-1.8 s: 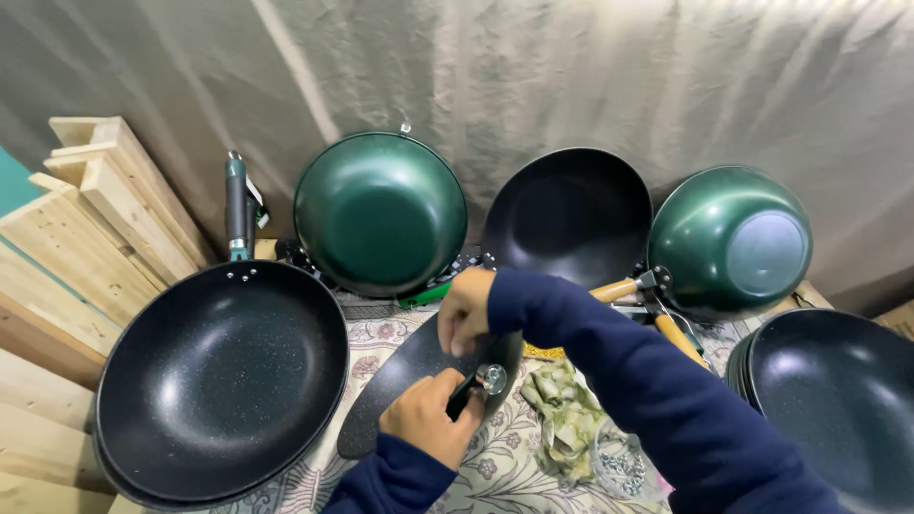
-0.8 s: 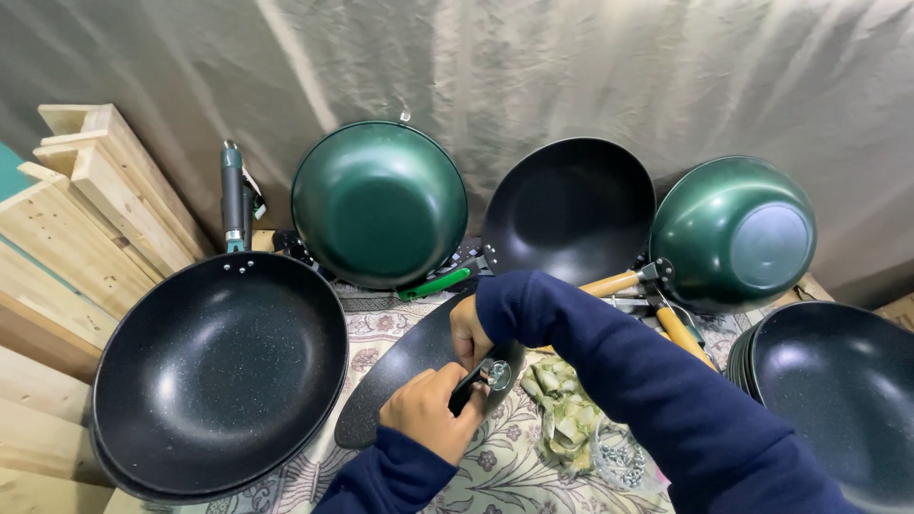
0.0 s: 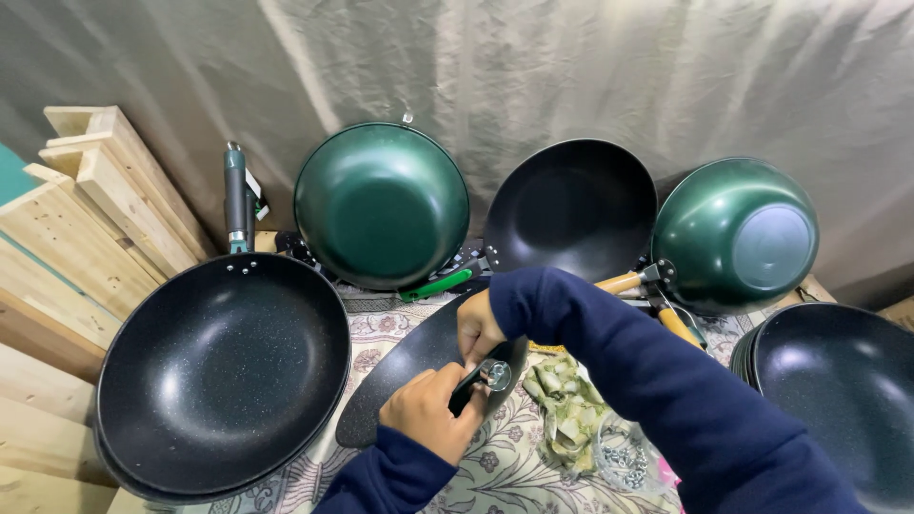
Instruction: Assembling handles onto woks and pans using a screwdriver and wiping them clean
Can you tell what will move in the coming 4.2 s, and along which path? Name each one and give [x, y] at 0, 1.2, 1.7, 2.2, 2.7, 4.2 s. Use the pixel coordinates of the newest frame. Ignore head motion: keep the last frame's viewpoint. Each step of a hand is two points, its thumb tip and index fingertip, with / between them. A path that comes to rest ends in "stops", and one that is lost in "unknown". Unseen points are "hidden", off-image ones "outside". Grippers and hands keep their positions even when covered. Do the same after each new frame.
green wok with speckled black interior: [420, 360] [453, 339] [460, 317] [458, 318] [458, 317] [456, 324]
metal handle bracket: [494, 374] [514, 345] [493, 304] [494, 314] [495, 318] [497, 323]
left hand: [482, 387]/[458, 396] [503, 361]/[482, 374] [491, 328]/[475, 342] [489, 332]/[465, 352] [490, 336]/[465, 354] [490, 340]/[468, 358]
right hand: [472, 371]/[481, 370] [504, 339]/[496, 337] [593, 373]/[594, 362] [630, 437]/[611, 425] [615, 448]/[613, 437] [624, 458]/[624, 453]

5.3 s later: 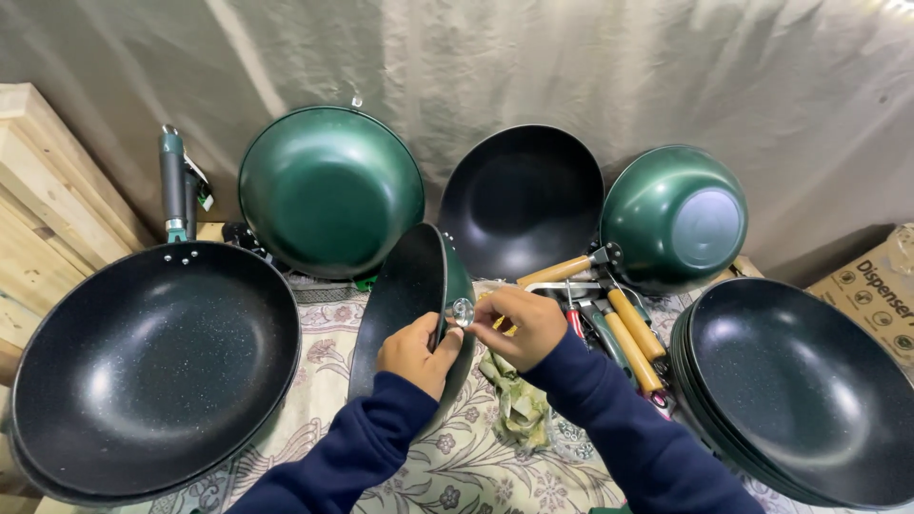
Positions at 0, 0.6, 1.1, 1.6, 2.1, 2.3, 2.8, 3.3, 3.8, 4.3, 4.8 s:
left hand: [456, 329]/[453, 331] [457, 326]/[453, 330] [461, 329]/[451, 341] [458, 332]/[444, 349] [457, 333]/[448, 346] [457, 333]/[443, 350] [454, 332]/[447, 343] [455, 333]/[446, 346] [454, 332]/[438, 351] [456, 334]/[443, 350] [455, 333]/[448, 345]
right hand: [470, 321]/[476, 320] [468, 324]/[473, 324] [470, 328]/[481, 320] [470, 334]/[483, 330] stops

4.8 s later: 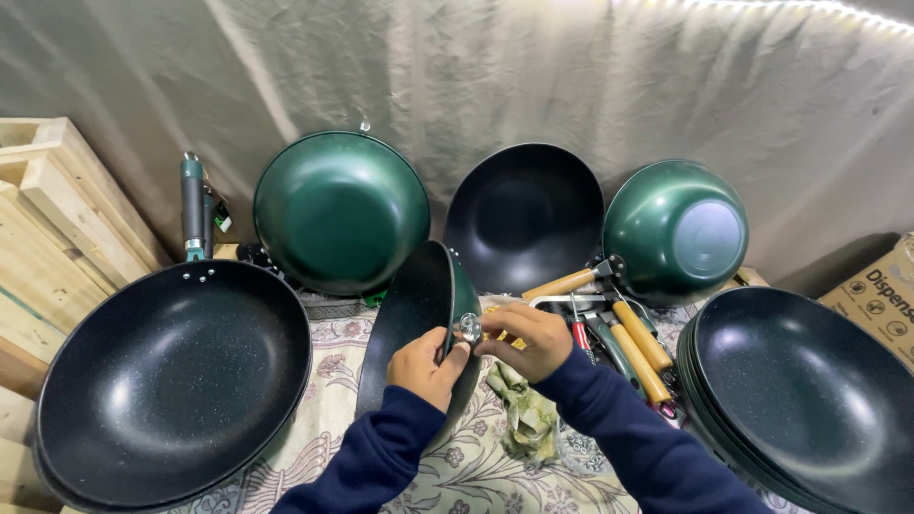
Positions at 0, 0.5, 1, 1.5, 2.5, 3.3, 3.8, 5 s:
left hand: [462, 344]/[455, 356] [462, 343]/[453, 357] [461, 343]/[447, 360] [461, 343]/[449, 359] [461, 344]/[448, 360] [463, 343]/[448, 365] [462, 345]/[448, 365] [462, 345]/[440, 369]

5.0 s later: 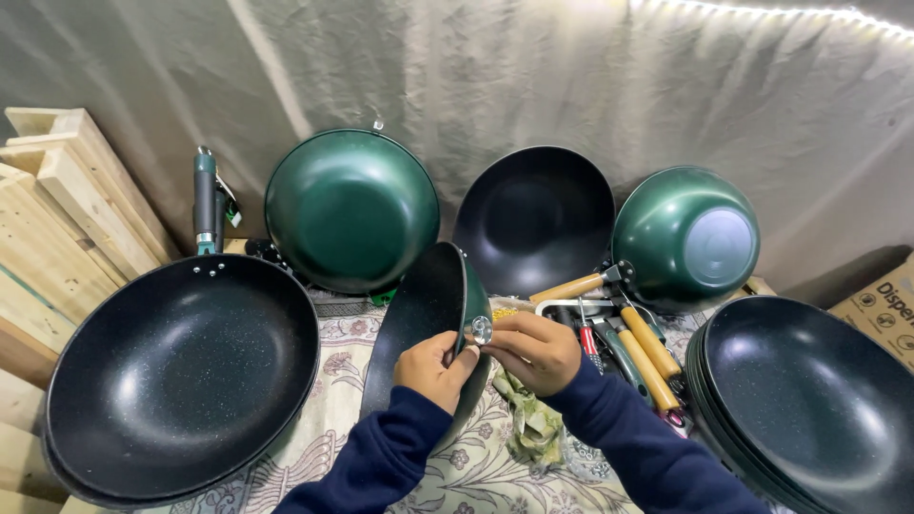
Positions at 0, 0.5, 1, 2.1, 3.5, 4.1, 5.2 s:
green wok with speckled black interior: [427, 326] [426, 324] [429, 324] [432, 331] [441, 356] [434, 385] [431, 384]
metal handle bracket: [480, 330] [481, 330] [470, 323] [475, 337] [496, 355] [557, 407] [548, 391]
left hand: [472, 346]/[448, 369] [480, 340]/[463, 367] [461, 338]/[451, 359] [467, 346]/[448, 371] [447, 404]/[434, 399] [522, 456]/[510, 447] [579, 438]/[578, 447]
right hand: [486, 347]/[484, 339] [480, 347]/[494, 351] [479, 348]/[477, 337] [485, 331]/[488, 323] [501, 327]/[501, 326] [533, 362]/[520, 351] [577, 433]/[574, 427]

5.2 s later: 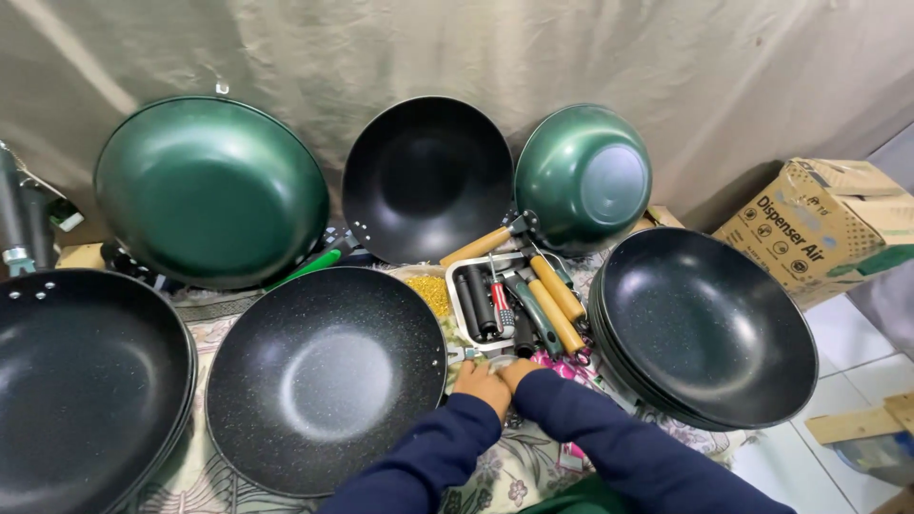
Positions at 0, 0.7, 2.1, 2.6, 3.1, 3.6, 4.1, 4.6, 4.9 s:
left hand: [501, 390]/[502, 398] [504, 422]/[497, 395] [509, 414]/[510, 370] [417, 324]/[442, 329] [414, 314]/[426, 316] [437, 340]/[433, 341] [436, 343]/[435, 347] [430, 354]/[435, 344] [429, 354]/[434, 345]
right hand: [504, 383]/[501, 378] [488, 385]/[486, 380] [502, 376]/[499, 369] [419, 318]/[418, 315] [417, 313]/[417, 306] [441, 328]/[447, 325] [445, 338]/[446, 333] stops

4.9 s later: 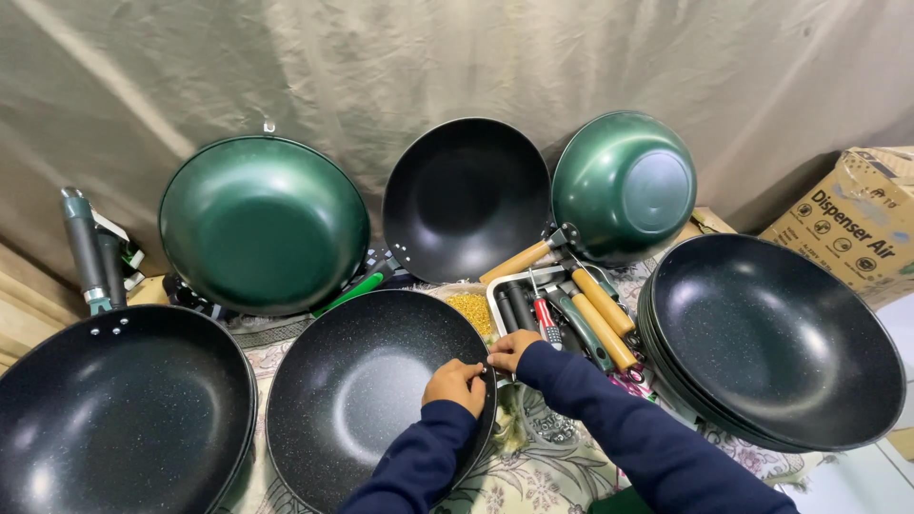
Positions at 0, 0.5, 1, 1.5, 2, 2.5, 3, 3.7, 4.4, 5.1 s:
metal handle bracket: [507, 367] [507, 367] [507, 367] [507, 367] [507, 367] [507, 367] [507, 367] [507, 367] [507, 367] [487, 349]
left hand: [477, 377]/[481, 368] [474, 374]/[476, 377] [558, 425]/[544, 420] [547, 432]/[540, 436] [547, 431]/[539, 436] [551, 434]/[537, 425] [552, 430]/[540, 422] [556, 437]/[542, 436] [512, 410]/[477, 360] [477, 393]/[462, 346]
right hand: [488, 360]/[490, 356] [490, 355]/[486, 345] [545, 390]/[539, 392] [532, 393]/[531, 397] [540, 390]/[541, 394] [564, 399]/[565, 400] [592, 429]/[591, 427] [552, 389]/[552, 386] [524, 357]/[528, 361] [519, 335]/[516, 333]

